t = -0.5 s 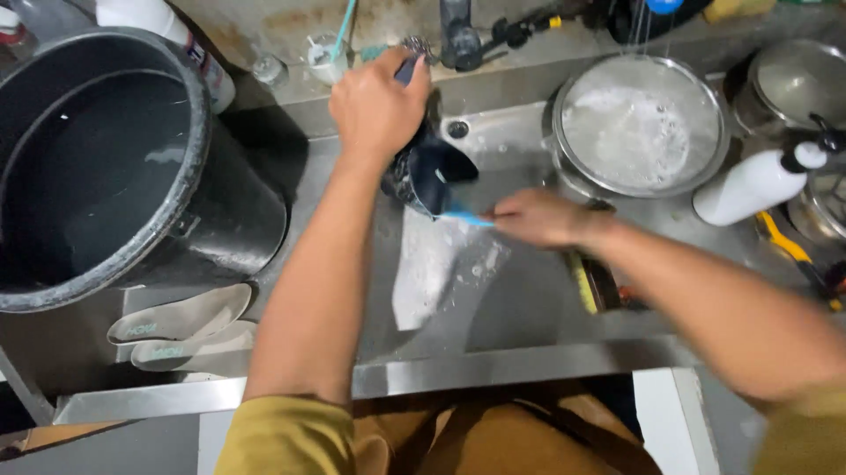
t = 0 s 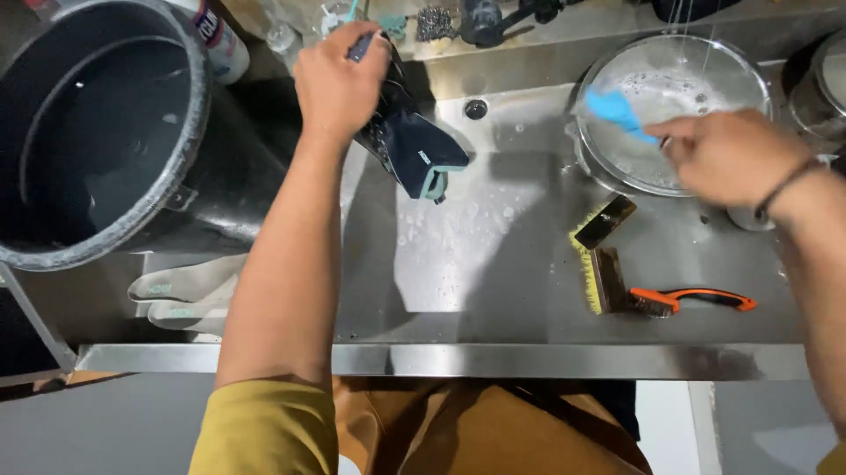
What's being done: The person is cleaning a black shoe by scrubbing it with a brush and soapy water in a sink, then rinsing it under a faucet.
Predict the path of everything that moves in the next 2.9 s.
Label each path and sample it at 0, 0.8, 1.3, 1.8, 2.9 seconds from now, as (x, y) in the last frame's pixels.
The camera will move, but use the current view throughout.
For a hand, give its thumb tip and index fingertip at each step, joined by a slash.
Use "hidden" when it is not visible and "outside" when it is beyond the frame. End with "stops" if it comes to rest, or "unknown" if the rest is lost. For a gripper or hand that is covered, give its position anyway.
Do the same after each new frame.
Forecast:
black shoe: (407, 132) (457, 149) (450, 131) (411, 131) (445, 146)
blue scrub brush: (621, 115) (452, 198) (461, 195) (596, 138) (457, 199)
left hand: (380, 40)/(380, 32) (448, 65)/(423, 76) (428, 79)/(406, 90) (404, 55)/(378, 71) (454, 44)/(424, 71)
right hand: (660, 155)/(637, 152) (470, 205)/(487, 220) (496, 230)/(499, 230) (645, 186)/(629, 185) (494, 216)/(479, 215)

